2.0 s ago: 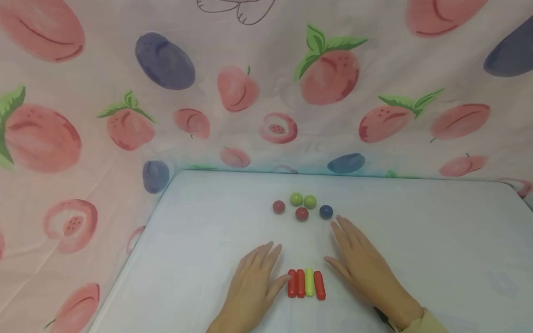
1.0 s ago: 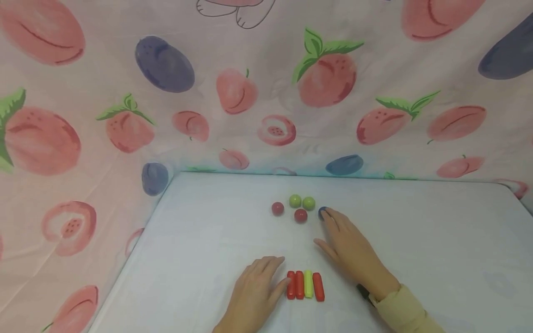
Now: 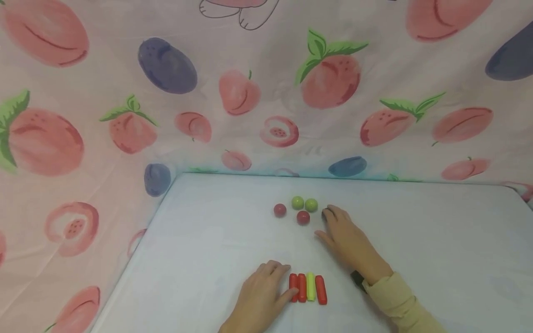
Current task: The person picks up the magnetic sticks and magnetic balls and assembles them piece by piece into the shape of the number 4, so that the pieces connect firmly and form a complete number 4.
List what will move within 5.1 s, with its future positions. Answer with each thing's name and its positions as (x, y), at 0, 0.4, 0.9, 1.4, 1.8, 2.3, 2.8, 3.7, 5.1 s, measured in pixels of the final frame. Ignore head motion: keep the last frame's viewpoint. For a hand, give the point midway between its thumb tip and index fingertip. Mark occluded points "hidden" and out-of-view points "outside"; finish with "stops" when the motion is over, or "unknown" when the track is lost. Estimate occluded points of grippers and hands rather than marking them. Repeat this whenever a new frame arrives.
blue magnetic ball: (326, 215) (326, 215) (325, 221) (325, 221) (325, 222) (325, 222) stops
red magnetic stick: (294, 286) (294, 286) (293, 285) (291, 285) (289, 284) (289, 284) (289, 284) (290, 285) (282, 269)
left hand: (294, 280) (295, 282) (298, 283) (298, 288) (296, 288) (296, 289) (297, 288) (297, 288) (287, 267)

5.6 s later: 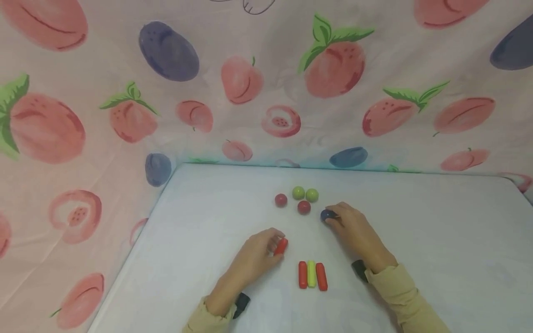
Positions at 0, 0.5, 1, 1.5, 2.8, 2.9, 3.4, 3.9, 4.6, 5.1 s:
blue magnetic ball: (327, 216) (325, 218) (324, 223) (320, 226) (316, 230) stops
red magnetic stick: (281, 248) (280, 242) (286, 235) (290, 231) (298, 232) stops
left hand: (285, 246) (284, 242) (291, 234) (295, 231) (303, 231) (302, 231) (300, 233) (299, 230) (288, 211) (287, 202)
right hand: (327, 216) (326, 218) (325, 225) (320, 228) (315, 232) stops

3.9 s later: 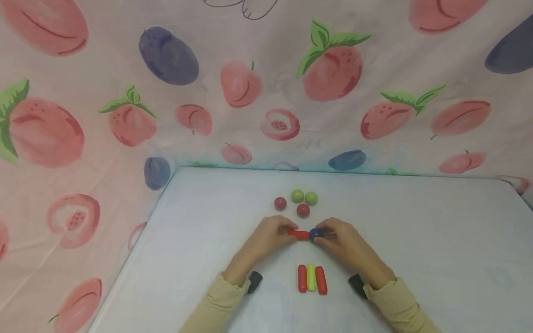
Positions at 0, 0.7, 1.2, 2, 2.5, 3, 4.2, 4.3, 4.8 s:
red magnetic ball: (281, 203) (281, 203) (281, 203) (280, 203) (280, 204) (281, 209) (278, 224) (278, 226) (281, 231)
left hand: (298, 233) (287, 214) (287, 205) (285, 200) (285, 202) (285, 207) (282, 223) (282, 225) (285, 229)

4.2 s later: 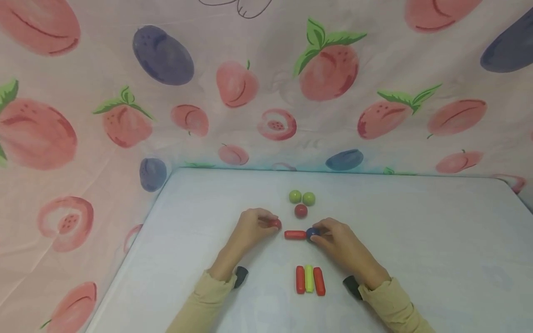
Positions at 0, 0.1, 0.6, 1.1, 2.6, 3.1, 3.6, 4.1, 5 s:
right hand: (312, 234) (312, 234) (313, 234) (313, 235) (314, 264) (314, 281) (315, 281) (315, 281) (314, 272)

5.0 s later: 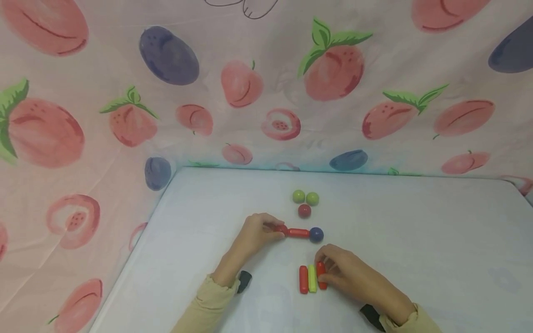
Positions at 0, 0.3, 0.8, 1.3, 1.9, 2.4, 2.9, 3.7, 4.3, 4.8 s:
red magnetic stick: (299, 233) (299, 234) (300, 236) (301, 239) (300, 242) (297, 245) (302, 246) stops
red magnetic ball: (282, 231) (282, 232) (284, 235) (285, 236) (286, 240) (287, 242) stops
red magnetic stick: (321, 276) (321, 273) (319, 268) (315, 260) (308, 250) (301, 241) (295, 231) (289, 228) stops
left hand: (286, 230) (286, 230) (287, 233) (288, 235) (289, 238) (290, 242) (290, 244) stops
right hand: (317, 273) (316, 270) (314, 264) (312, 256) (306, 246) (299, 237) (294, 228) (289, 223) stops

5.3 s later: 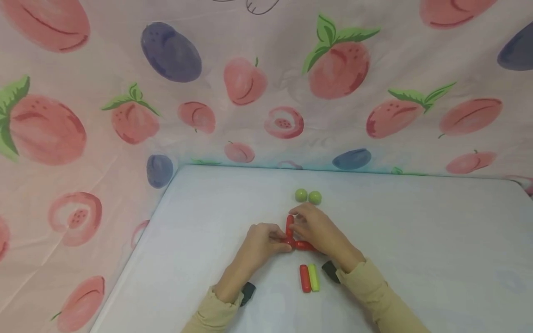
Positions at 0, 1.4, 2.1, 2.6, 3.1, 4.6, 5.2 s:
red magnetic stick: (305, 278) (305, 278) (306, 279) (304, 278) (304, 271) (320, 238) (324, 230)
right hand: (291, 222) (301, 262) (302, 282) (301, 281) (301, 272) (319, 239) (324, 232)

